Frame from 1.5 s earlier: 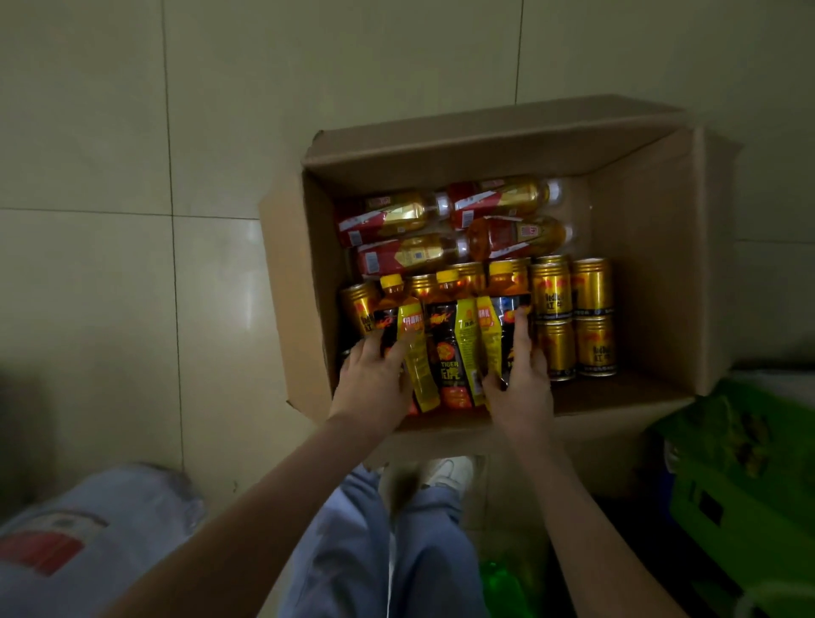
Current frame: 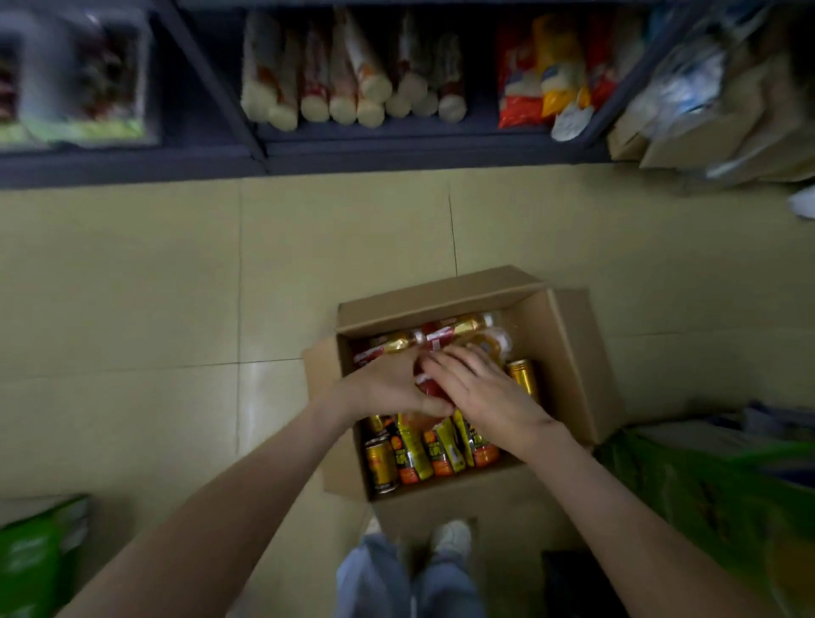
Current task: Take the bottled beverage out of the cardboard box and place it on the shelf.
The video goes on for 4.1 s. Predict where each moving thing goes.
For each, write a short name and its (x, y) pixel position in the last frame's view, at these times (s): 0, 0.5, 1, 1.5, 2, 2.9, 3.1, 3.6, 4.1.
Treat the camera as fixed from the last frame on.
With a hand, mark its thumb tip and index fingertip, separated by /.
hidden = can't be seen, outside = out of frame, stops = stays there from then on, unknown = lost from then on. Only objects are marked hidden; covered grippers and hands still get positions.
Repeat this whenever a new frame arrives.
gold and red drink bottle with clear cap: (463, 362) outside hidden hidden hidden hidden hidden hidden hidden

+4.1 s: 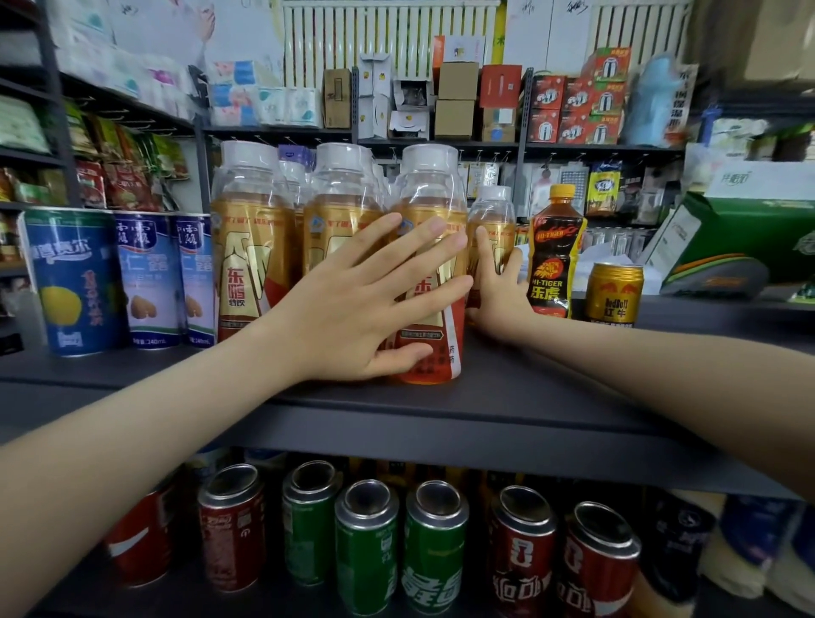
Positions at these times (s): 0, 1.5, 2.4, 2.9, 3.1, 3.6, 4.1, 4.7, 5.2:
left hand: (435, 328)/(463, 262) outside unknown
right hand: (471, 303)/(483, 225) outside outside outside outside outside outside outside outside

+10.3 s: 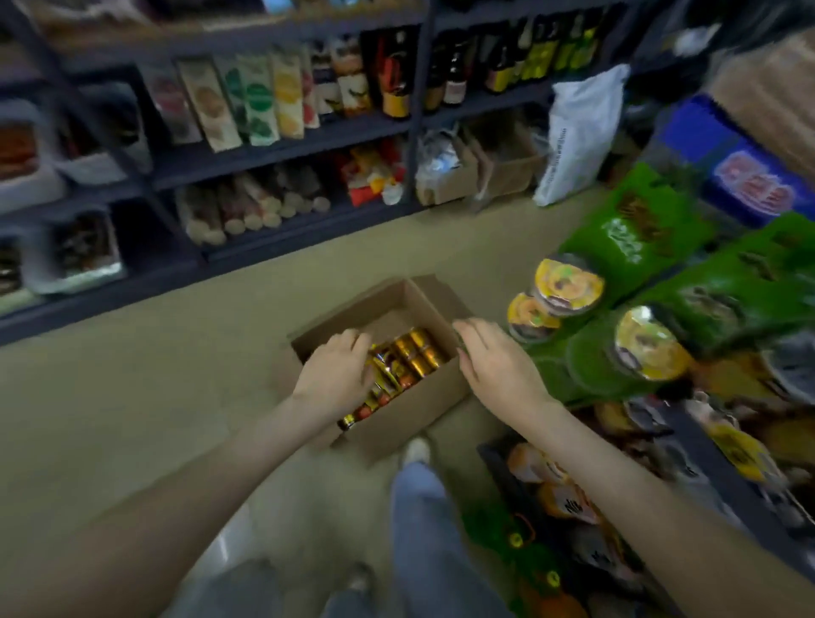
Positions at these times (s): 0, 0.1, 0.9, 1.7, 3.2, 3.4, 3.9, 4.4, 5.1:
left hand: (371, 372)/(362, 358) (344, 352)/(338, 338) (332, 359)/(324, 343) (335, 353)/(319, 336) unknown
right hand: (465, 352)/(459, 334) (441, 332)/(433, 316) (350, 342)/(342, 329) (335, 339)/(338, 325) unknown

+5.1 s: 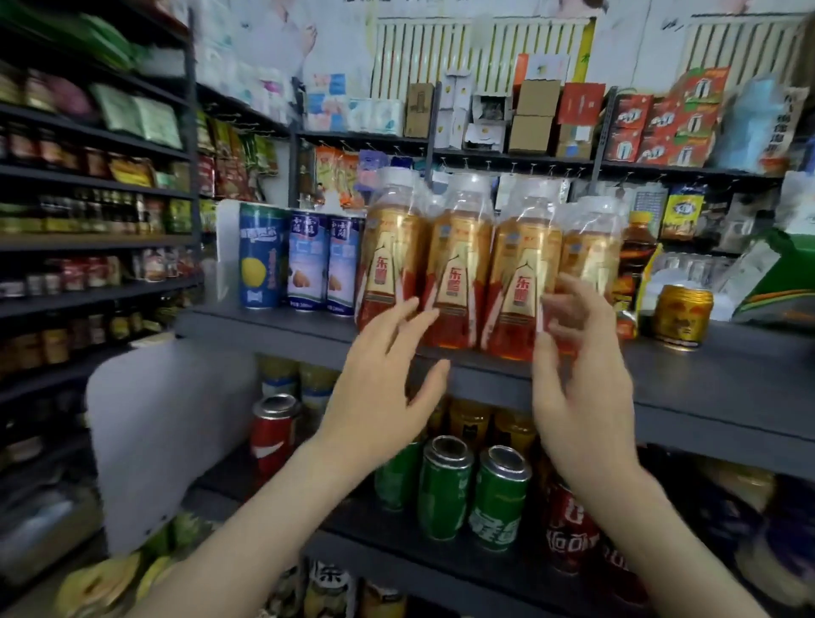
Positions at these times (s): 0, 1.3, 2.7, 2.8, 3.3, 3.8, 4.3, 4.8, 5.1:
gold and red drink bottle with clear cap: outside outside outside outside outside (386, 599) (661, 389) (653, 275) (620, 281)
left hand: (441, 357)/(436, 308) outside outside outside outside outside/(376, 596) (594, 481)/(573, 358) (537, 329)/(543, 237) (532, 330)/(529, 222)
right hand: (530, 328)/(554, 269) outside outside outside outside (342, 612)/(394, 514) (638, 414)/(623, 340) (606, 294)/(663, 244) (585, 292)/(660, 234)

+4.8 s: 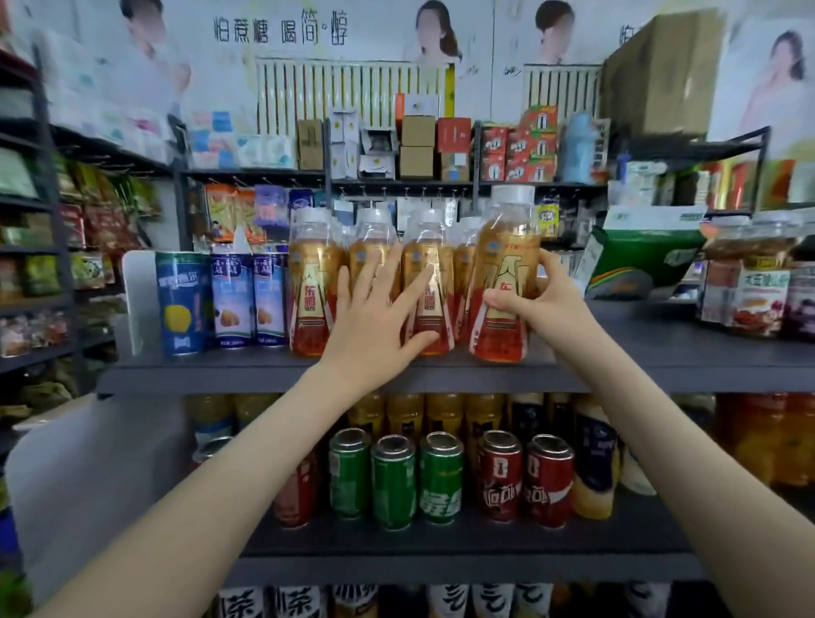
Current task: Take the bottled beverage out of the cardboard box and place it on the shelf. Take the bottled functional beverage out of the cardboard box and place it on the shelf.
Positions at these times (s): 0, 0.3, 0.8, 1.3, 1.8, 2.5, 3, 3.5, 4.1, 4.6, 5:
gold and red drink bottle with clear cap: (503, 274) (488, 281) (487, 280) (481, 292) hidden hidden hidden hidden hidden hidden hidden
left hand: (438, 327)/(428, 257) (435, 330)/(417, 246) (435, 332)/(423, 255) (406, 372)/(391, 319) outside outside outside outside outside outside outside
right hand: (477, 292)/(509, 251) (467, 293)/(509, 243) (455, 320)/(492, 240) (441, 369)/(459, 313) outside outside outside outside outside outside outside

